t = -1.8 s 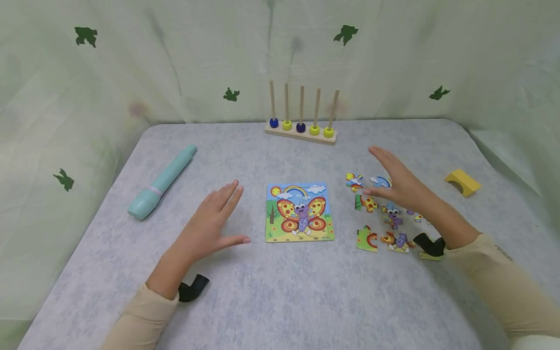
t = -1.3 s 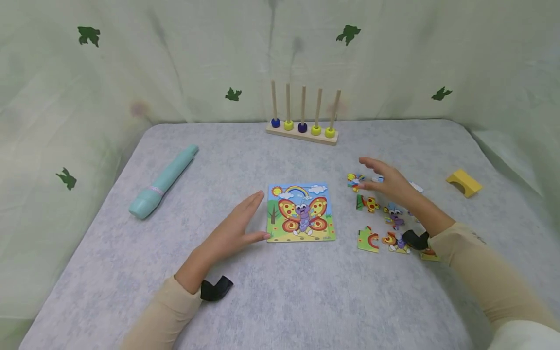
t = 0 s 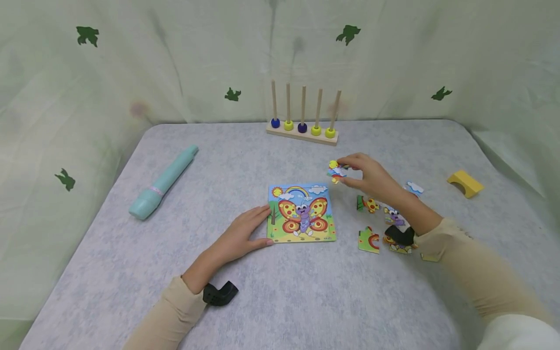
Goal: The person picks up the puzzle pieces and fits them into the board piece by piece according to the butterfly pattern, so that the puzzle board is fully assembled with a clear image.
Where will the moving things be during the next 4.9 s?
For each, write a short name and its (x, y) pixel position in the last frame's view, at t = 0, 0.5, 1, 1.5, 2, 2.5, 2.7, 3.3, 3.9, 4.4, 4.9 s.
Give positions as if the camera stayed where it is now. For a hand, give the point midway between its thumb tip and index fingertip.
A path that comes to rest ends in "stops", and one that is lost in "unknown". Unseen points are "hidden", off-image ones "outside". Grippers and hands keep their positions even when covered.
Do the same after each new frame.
sun corner puzzle piece: (338, 170) (288, 191) (282, 196) stops
rainbow puzzle piece: (382, 183) (382, 183) (382, 183) (382, 183) (382, 183) (382, 183) (382, 183) (382, 183) (383, 183) (373, 169) (315, 180)
right hand: (329, 172) (283, 192) (278, 199) (273, 196) (277, 192) (337, 163) (361, 161) (380, 175) (380, 184) (368, 172) (313, 182)

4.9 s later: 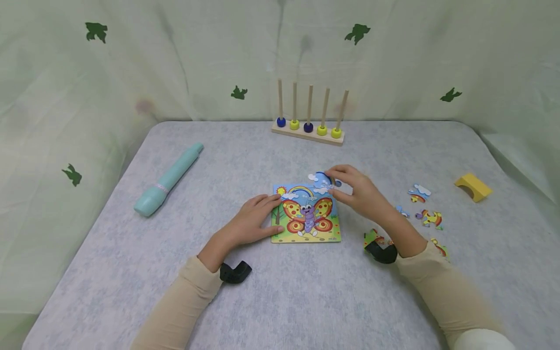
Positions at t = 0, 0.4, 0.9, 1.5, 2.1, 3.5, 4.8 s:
rainbow puzzle piece: (322, 181) (301, 194) stops
cloud corner puzzle piece: (420, 193) (420, 193) (420, 193) (420, 193) (420, 193) (419, 193) (347, 184)
left hand: (275, 213) (277, 213) (285, 207) stops
right hand: (319, 182) (297, 194) (296, 195) (293, 197) (338, 171) (408, 189) (339, 184)

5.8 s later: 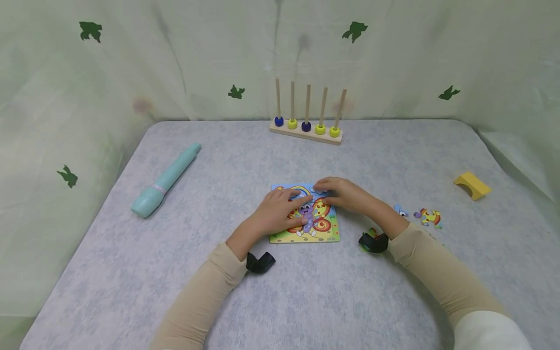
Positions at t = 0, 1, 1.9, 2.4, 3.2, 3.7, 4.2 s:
tree and wing puzzle piece: (369, 205) (369, 205) (369, 205) (372, 204) (362, 195) (303, 200) (285, 209)
left hand: (301, 208) (269, 219) unknown
right hand: (309, 194) (306, 198) (360, 189) (365, 202) (353, 198) (296, 203) (278, 211)

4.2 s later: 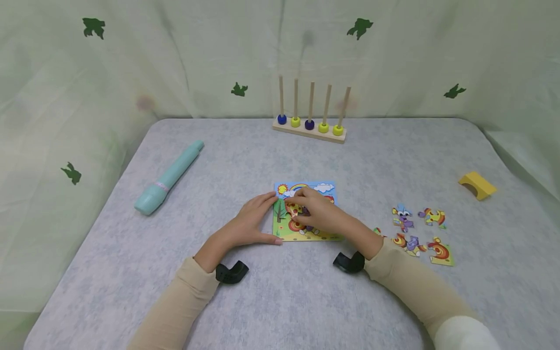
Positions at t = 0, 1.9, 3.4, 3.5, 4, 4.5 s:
butterfly face puzzle piece: (403, 217) (403, 217) (387, 204) (376, 202) (315, 209) (308, 210)
right hand: (281, 210) (396, 207) (381, 203) (370, 200) (311, 204) (299, 207)

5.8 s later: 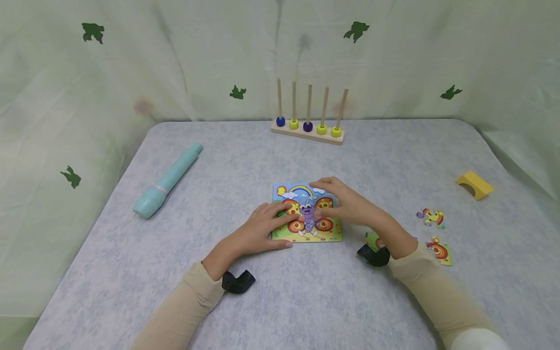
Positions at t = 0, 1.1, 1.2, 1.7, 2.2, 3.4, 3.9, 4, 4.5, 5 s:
yellow spotted wing puzzle piece: (431, 218) (431, 218) (431, 218) (431, 218) (431, 216) (327, 206) (323, 210) stops
right hand: (305, 198) (418, 202) (419, 203) (420, 211) (417, 215) (317, 205) (307, 210) stops

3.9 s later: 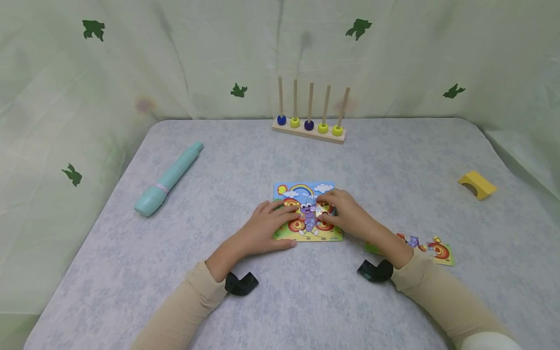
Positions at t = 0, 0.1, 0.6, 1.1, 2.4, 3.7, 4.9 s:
green corner puzzle piece with red arc: (371, 249) (371, 249) (371, 249) (371, 249) (371, 249) (377, 242) (292, 222)
left hand: (291, 228) (291, 229) (304, 223) (287, 223) (273, 220) unknown
right hand: (308, 210) (307, 210) (307, 210) (311, 209) (373, 216) (365, 244) (282, 221)

